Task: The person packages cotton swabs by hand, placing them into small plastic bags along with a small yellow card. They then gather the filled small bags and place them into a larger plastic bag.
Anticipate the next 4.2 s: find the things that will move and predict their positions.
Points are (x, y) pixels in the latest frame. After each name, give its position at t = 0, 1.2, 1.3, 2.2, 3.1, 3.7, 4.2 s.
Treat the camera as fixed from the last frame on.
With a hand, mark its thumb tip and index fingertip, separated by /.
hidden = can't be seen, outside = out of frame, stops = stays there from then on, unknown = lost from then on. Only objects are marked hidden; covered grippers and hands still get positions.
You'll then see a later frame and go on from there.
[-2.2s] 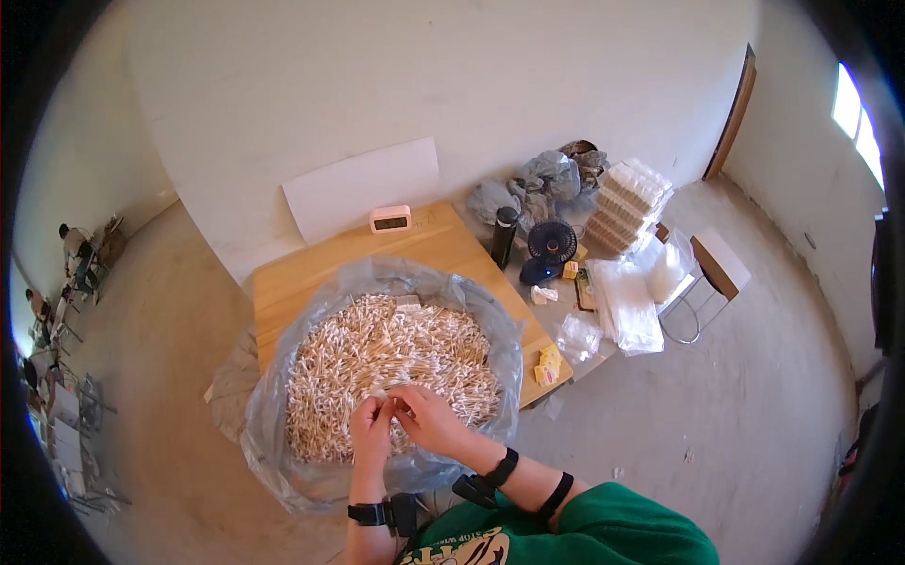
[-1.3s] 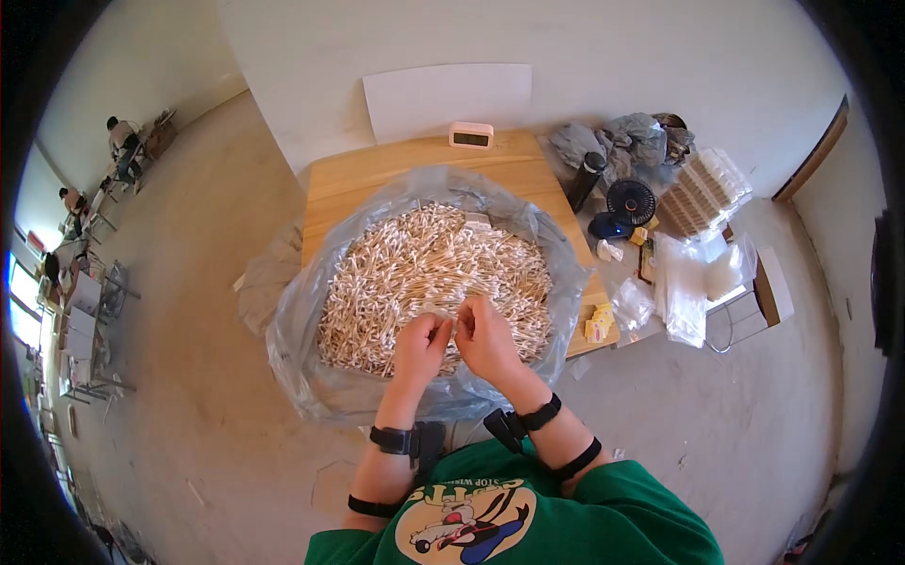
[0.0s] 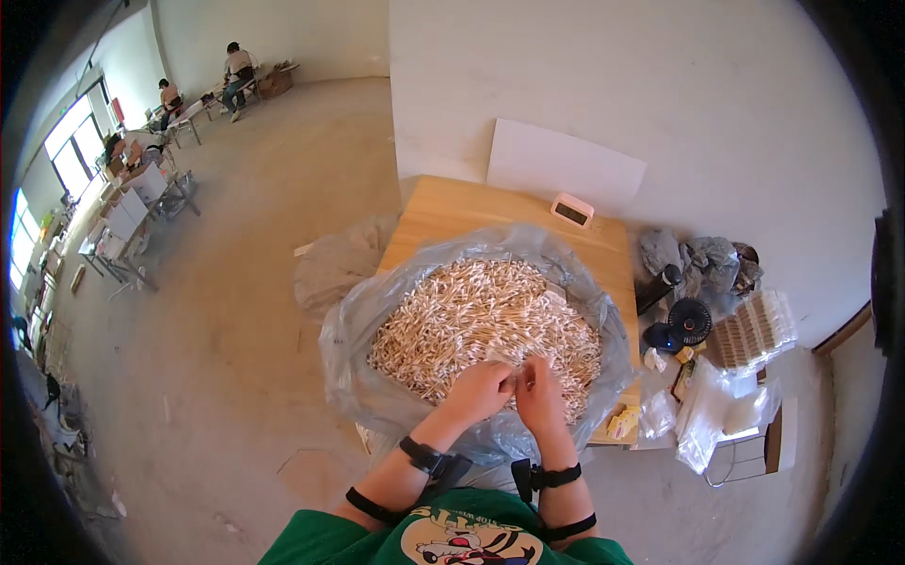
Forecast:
small clear plastic bag: (515, 373) (508, 371) (508, 368) (502, 361) (422, 332) (433, 348) (502, 377)
bunch of cotton swabs: hidden (508, 377) (508, 372) (502, 363) (529, 356) stops
small yellow card: hidden hidden hidden hidden (468, 350) (628, 418) (615, 426)
left hand: (509, 383)/(500, 383) (501, 351)/(497, 355) (501, 346)/(495, 353) (486, 339)/(473, 354) (409, 313)/(401, 319) (418, 323)/(410, 331) (487, 344)/(479, 359)
right hand: (526, 375)/(530, 368) (521, 349)/(518, 356) (527, 345)/(520, 354) (526, 354)/(519, 360) (480, 353)/(475, 341) (625, 417)/(623, 419) (611, 428)/(624, 424)

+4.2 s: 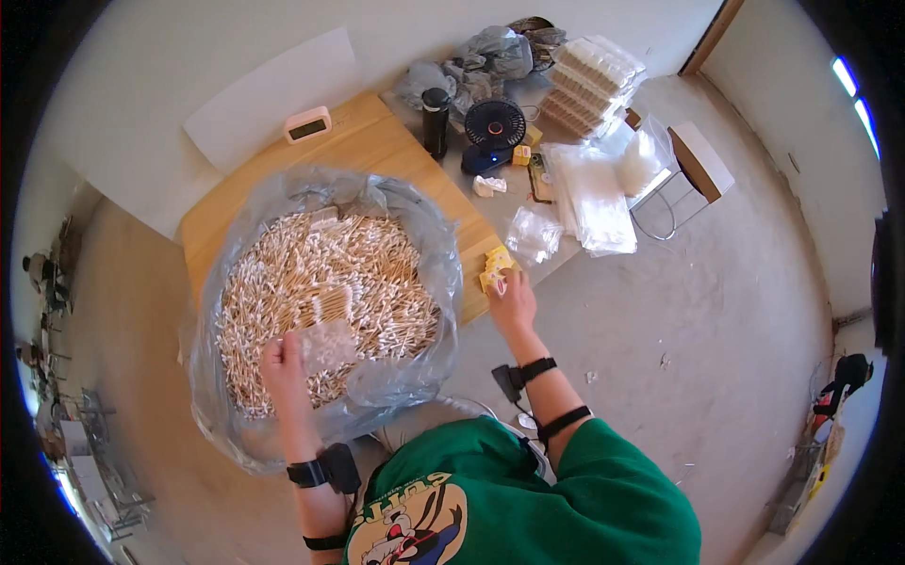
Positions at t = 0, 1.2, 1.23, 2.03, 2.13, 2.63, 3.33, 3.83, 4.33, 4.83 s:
small clear plastic bag: (324, 218) (324, 218) (324, 218) (328, 230) (334, 253) (315, 322) (310, 342) (310, 333) (322, 327) (318, 342)
bunch of cotton swabs: (325, 222) (325, 222) (325, 222) (328, 230) (333, 255) hidden hidden (307, 335) (315, 330) (319, 348)
small yellow card: hidden hidden hidden hidden (325, 264) hidden hidden hidden (315, 332) hidden
left hand: (284, 334)/(293, 350) (292, 339)/(268, 328) (293, 337)/(269, 326) (303, 323)/(282, 311) (303, 321)/(282, 308) (311, 331)/(327, 343) (319, 347)/(321, 356) (318, 351)/(313, 358) (302, 343)/(302, 347) (310, 340)/(300, 343)
right hand: (494, 286)/(504, 273) (430, 237)/(430, 222) (412, 234)/(410, 220) (332, 229)/(324, 214) (338, 249)/(336, 237) (324, 332)/(324, 330) (325, 357)/(310, 343) (324, 338)/(316, 320) (343, 312)/(340, 305) (313, 325)/(315, 320)

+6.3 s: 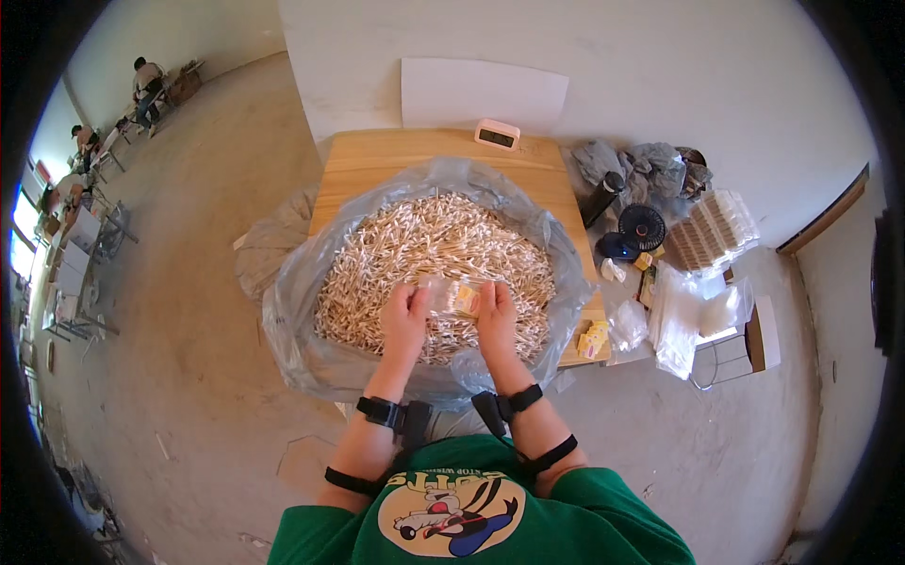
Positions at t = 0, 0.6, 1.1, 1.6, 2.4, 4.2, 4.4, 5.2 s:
small clear plastic bag: (452, 297) (397, 289) (395, 293) (397, 303) (430, 309) hidden hidden hidden
bunch of cotton swabs: (457, 298) (481, 290) stops
small yellow card: (464, 299) (485, 301) (489, 313) (577, 318) (592, 338) stops
left hand: (428, 291)/(419, 299) (371, 282)/(365, 295) (369, 289)/(366, 302) (372, 295)/(374, 305) (405, 296)/(408, 299) (428, 303)/(417, 272) (424, 306)/(410, 272) (432, 307)/(416, 275)
right hand: (485, 283)/(476, 293) (507, 270)/(512, 269) (497, 316)/(510, 312) (577, 322)/(576, 327) (569, 373)/(577, 363) (639, 320)/(654, 319) (618, 318)/(634, 306) (618, 323)/(628, 316)

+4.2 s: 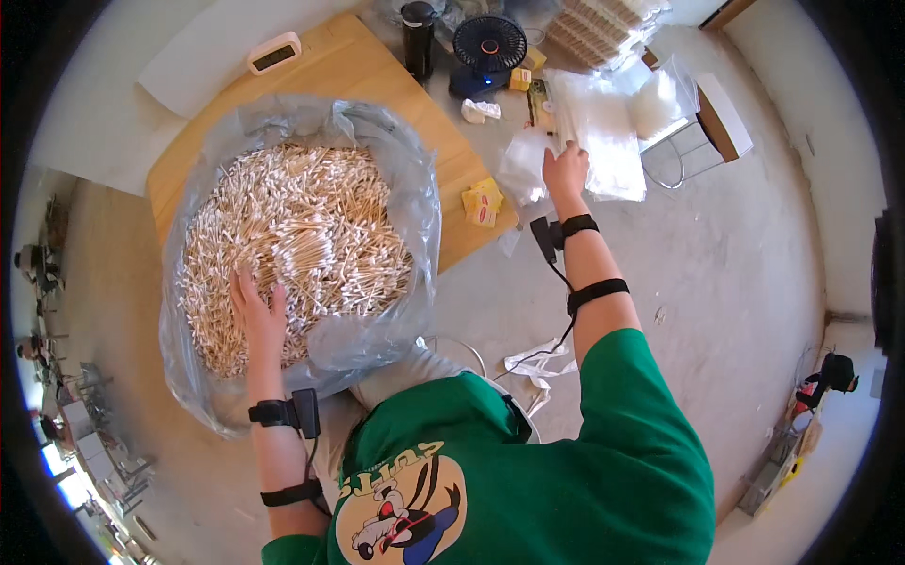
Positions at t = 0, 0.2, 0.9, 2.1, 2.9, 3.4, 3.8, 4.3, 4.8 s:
right hand: (550, 153)/(569, 143) (523, 160)/(537, 137) (527, 165)/(538, 150) (521, 192)/(533, 163) (491, 208)/(490, 176) (487, 208)/(489, 181) (486, 205)/(488, 186) (486, 205)/(488, 188) (488, 211)/(488, 195)

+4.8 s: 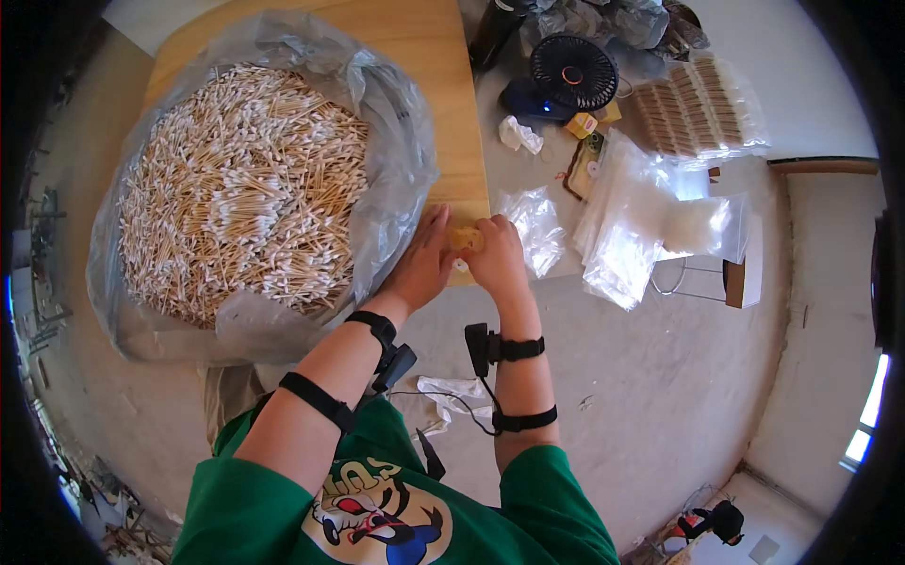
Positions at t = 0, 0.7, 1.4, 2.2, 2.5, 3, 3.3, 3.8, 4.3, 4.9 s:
stack of yellow cards: (465, 239) (461, 238) (461, 233) (460, 236) (456, 228) (458, 241) (459, 249) (459, 124) stops
left hand: (451, 255)/(444, 207) (444, 256)/(438, 206) (457, 256)/(450, 210) (455, 258)/(455, 212) (457, 260)/(468, 220) (455, 266)/(459, 224) (457, 262)/(460, 218) (450, 263)/(453, 216) (451, 264)/(457, 220) (450, 263)/(456, 223)
right hand: (468, 246)/(477, 229) (463, 250)/(468, 231) (460, 254)/(466, 222) (463, 252)/(476, 221) (456, 247)/(467, 225) (455, 246)/(466, 218) (463, 249)/(466, 234) (471, 128)/(464, 114) (555, 180)/(568, 167) (525, 240)/(562, 231)

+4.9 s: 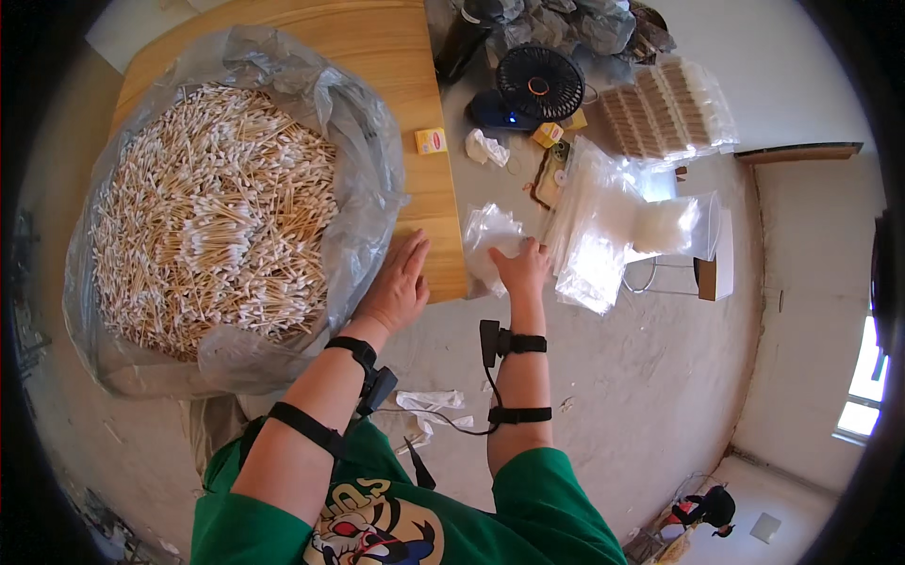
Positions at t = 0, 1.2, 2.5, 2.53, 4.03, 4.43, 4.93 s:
stack of small clear bags: (492, 246) (500, 254) (447, 227) (445, 228) (428, 237) (437, 240) (445, 255)
left hand: (422, 281)/(426, 241) (424, 271)/(409, 221) (436, 265)/(417, 202) (434, 266)/(430, 213) (416, 231)/(397, 188) (418, 235)/(407, 195) (428, 267)/(409, 204)
right hand: (494, 252)/(531, 241) (508, 246)/(527, 233) (448, 235)/(467, 224) (448, 236)/(466, 225) (447, 240)/(457, 218) (456, 248)/(483, 240) (456, 264)/(474, 247)

